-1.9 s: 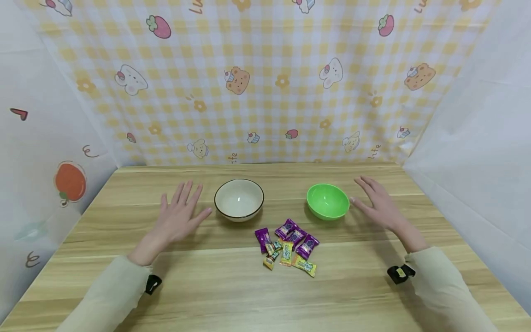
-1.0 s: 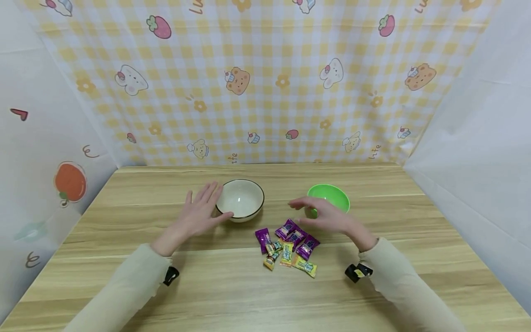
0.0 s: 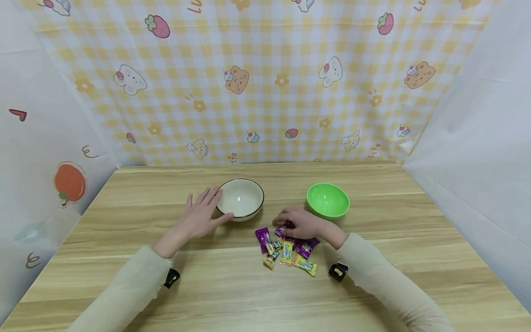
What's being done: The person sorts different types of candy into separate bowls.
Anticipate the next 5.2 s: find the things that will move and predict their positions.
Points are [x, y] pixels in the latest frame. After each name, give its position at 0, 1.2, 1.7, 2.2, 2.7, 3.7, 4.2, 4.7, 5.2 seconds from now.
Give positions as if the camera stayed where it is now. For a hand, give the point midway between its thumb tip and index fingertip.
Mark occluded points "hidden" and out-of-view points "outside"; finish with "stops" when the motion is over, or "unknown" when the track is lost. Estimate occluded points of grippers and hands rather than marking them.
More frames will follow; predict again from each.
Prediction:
purple wrapped candy: [283, 230] [286, 223] [285, 210] [278, 192] [265, 186] [242, 206] stops
right hand: [275, 228] [280, 226] [279, 209] [272, 190] [258, 184] [259, 185] [271, 203] [267, 220] [257, 230]

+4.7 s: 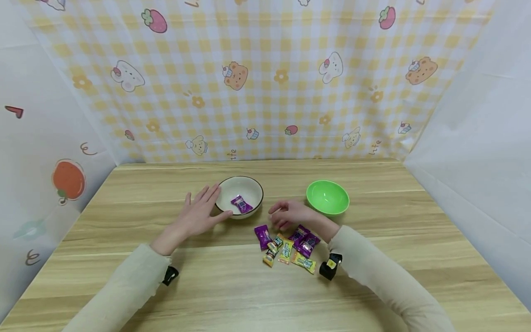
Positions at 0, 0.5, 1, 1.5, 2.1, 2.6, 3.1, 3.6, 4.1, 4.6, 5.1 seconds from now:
purple wrapped candy: [262, 236] [262, 237] [261, 238] [265, 238] [270, 227] [275, 205] [269, 191] [256, 186] [237, 208] stops
right hand: [267, 218] [256, 228] [255, 235] [257, 236] [262, 220] [269, 198] [262, 183] [249, 178] [251, 179] [261, 185] [273, 202]

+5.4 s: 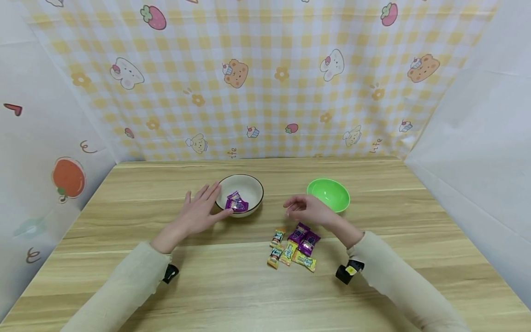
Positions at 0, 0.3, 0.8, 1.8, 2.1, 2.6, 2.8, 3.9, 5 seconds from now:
purple wrapped candy: [299, 233] [299, 233] [297, 235] [296, 235] [295, 229] [294, 217] [291, 212] [270, 186] [243, 199]
right hand: [284, 212] [289, 221] [293, 228] [292, 239] [290, 231] [288, 217] [284, 210] [263, 183] [251, 181]

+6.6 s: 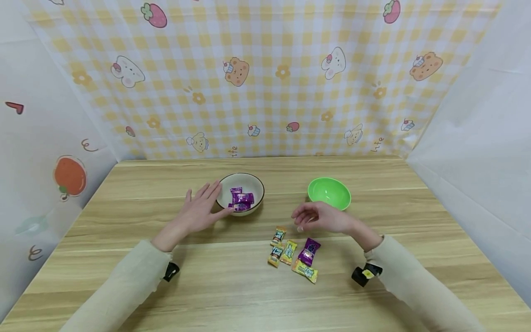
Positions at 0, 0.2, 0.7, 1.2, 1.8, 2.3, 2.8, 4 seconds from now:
purple wrapped candy: [309, 251] [309, 251] [309, 251] [309, 251] [309, 250] [308, 249] [308, 243] [285, 203]
right hand: [294, 224] [299, 233] [309, 245] [312, 248] [309, 245] [310, 252] [308, 245] [284, 205]

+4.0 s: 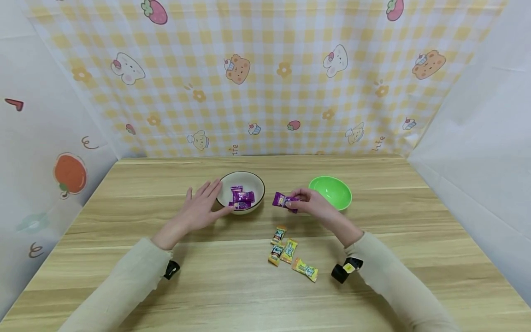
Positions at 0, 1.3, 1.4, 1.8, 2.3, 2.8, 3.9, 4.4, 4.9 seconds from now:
purple wrapped candy: [285, 202] [237, 190] stops
right hand: [285, 203] [254, 180] [256, 180] [267, 183] [301, 191] [331, 195] unknown

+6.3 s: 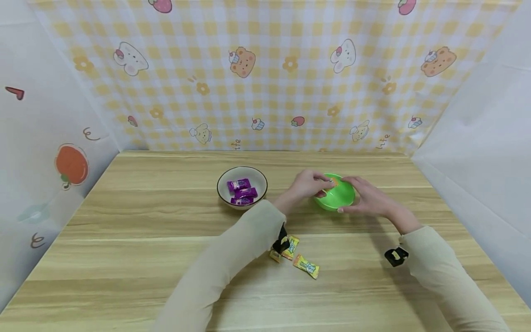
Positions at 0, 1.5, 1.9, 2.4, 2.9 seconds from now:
small orange and black wrapped candy: [329, 184] [327, 198] stops
small orange and black wrapped candy: [275, 255] [280, 250] [279, 247] [278, 241] [285, 237]
left hand: [331, 185] [281, 254] [278, 252] [272, 245] [279, 242]

